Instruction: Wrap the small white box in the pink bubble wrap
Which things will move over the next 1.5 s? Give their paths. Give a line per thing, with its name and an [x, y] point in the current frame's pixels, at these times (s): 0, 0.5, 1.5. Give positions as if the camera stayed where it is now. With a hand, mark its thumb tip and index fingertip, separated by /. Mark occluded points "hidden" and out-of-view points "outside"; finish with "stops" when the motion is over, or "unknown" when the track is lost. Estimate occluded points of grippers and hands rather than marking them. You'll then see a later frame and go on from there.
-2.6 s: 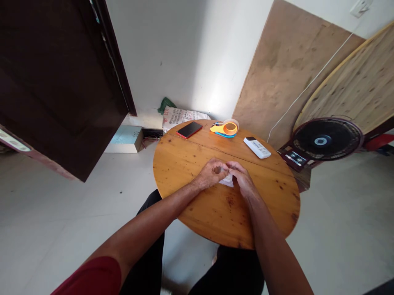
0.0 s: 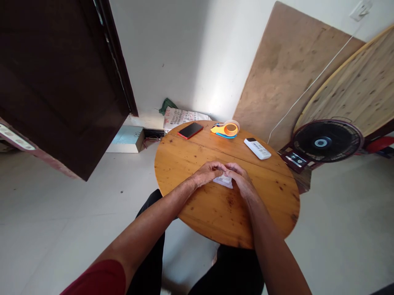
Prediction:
left hand: [225, 174]/[227, 172] [219, 166]/[221, 160] [215, 164]/[217, 162]
right hand: [225, 172]/[225, 167] [237, 165]/[235, 163] [228, 173]/[229, 172]

